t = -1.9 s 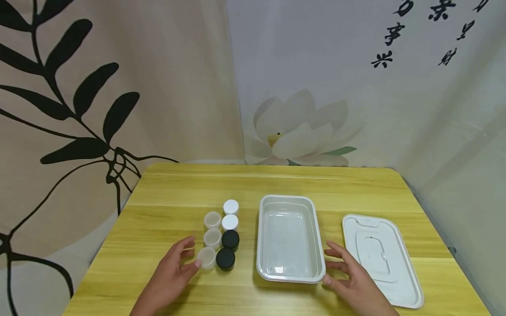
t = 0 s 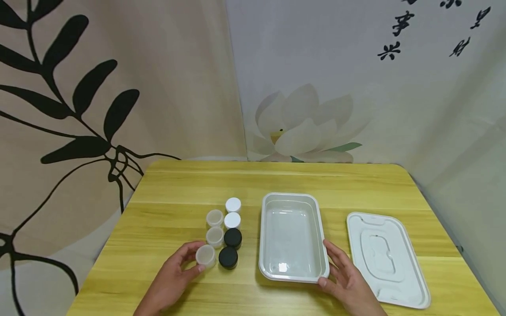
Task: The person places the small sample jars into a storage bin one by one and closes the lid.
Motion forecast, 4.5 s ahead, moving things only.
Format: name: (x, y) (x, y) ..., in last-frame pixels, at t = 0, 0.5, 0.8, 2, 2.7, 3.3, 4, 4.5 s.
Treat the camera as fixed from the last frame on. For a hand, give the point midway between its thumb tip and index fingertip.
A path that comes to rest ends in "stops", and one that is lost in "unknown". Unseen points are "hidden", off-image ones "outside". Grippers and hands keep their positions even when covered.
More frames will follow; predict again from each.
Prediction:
small translucent jar: (206, 256) (215, 242) (233, 230) (286, 211) (299, 214) stops
left hand: (201, 253) (210, 238) (229, 225) (281, 210) (294, 213) (297, 213) (296, 215) (298, 211)

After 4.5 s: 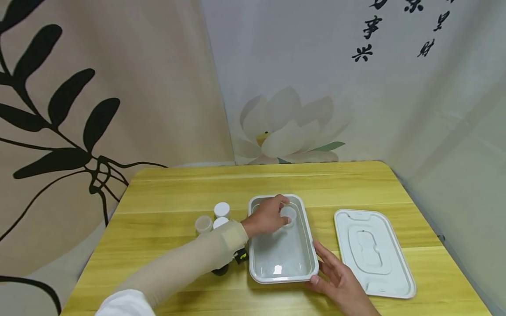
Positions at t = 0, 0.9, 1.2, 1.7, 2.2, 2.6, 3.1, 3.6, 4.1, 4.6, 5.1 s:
small translucent jar: hidden hidden hidden (204, 243) (204, 243) (203, 243) (204, 242) (201, 242) (196, 233) (225, 219) (263, 216)
left hand: (285, 211) (259, 200) (235, 202) (192, 219) (192, 235) (197, 240) (199, 241) (196, 239) (190, 230) (219, 217) (258, 215)

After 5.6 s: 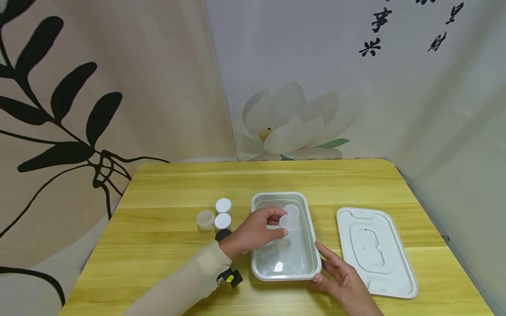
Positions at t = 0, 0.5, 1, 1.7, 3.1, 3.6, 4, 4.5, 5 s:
left hand: (283, 223) (289, 228) (288, 231) (288, 231) (215, 207) (192, 213) (197, 216) stops

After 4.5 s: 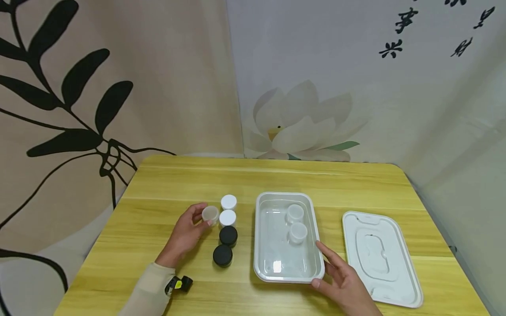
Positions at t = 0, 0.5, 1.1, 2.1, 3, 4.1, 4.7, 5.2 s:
small translucent jar: (210, 215) (210, 216) (211, 208) (295, 241) (302, 249) stops
left hand: (204, 212) (204, 213) (205, 205) (290, 237) (299, 247) (297, 248) (297, 246) (287, 236)

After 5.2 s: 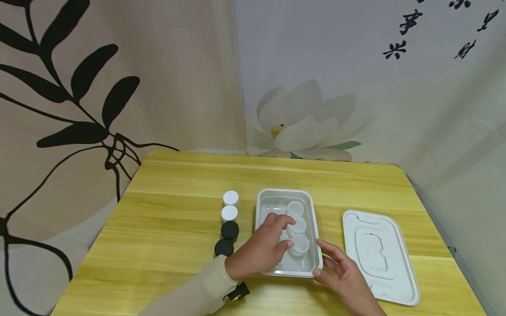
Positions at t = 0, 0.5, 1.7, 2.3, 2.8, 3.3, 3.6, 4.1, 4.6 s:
small black jar: (224, 248) (224, 248) (226, 250) (221, 240) (253, 210) (273, 203) (278, 205) (281, 205) (285, 206)
left hand: (288, 232) (217, 221) (223, 249) (219, 239) (249, 211) (269, 203) stops

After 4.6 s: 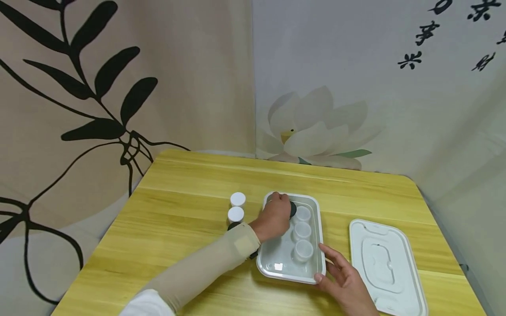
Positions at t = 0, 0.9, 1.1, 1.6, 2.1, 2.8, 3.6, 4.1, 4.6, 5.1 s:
left hand: (279, 208) (279, 207) (280, 210) (281, 209) (281, 202) (247, 206) (234, 226) (234, 231) (235, 232) (231, 226)

